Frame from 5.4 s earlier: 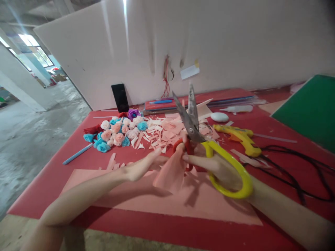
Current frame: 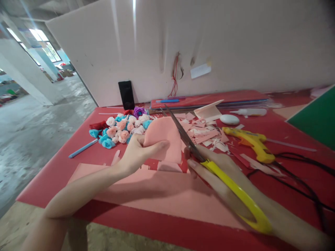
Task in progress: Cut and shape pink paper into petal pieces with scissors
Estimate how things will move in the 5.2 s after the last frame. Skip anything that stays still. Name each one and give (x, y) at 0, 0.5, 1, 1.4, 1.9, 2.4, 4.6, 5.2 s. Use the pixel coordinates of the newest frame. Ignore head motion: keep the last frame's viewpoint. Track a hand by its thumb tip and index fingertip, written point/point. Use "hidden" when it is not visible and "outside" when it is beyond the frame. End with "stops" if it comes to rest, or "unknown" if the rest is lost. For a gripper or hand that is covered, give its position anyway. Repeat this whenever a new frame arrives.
large scissors with yellow and red handles: (200, 158) (202, 158) (200, 153) (191, 151) (189, 151) (190, 153) (211, 136) (214, 137)
pink paper petal piece: (164, 138) (161, 138) (155, 136) (151, 135) (151, 135) (158, 143) (173, 154) (183, 157)
right hand: (187, 158)/(184, 162) (192, 158)/(192, 165) (188, 153)/(192, 161) (183, 154)/(186, 159) (179, 155)/(180, 159) (176, 154)/(176, 158) (188, 143)/(196, 147) unknown

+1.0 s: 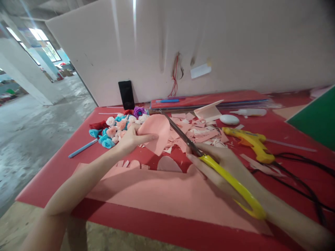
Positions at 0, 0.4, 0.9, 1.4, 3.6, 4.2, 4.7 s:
large scissors with yellow and red handles: (200, 153) (191, 151) (189, 151) (190, 153) (211, 136) (214, 137) (218, 138)
pink paper petal piece: (155, 136) (151, 135) (151, 135) (158, 143) (173, 154) (183, 157) (178, 149)
right hand: (188, 153)/(192, 161) (183, 154)/(186, 159) (179, 155)/(180, 159) (176, 154)/(176, 158) (188, 143)/(196, 147) unknown

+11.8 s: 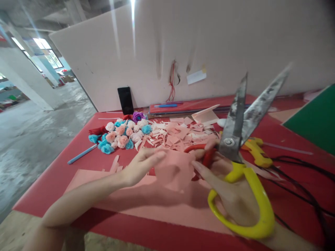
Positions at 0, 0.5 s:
right hand: (194, 161)/(194, 162) (191, 161)/(201, 154)

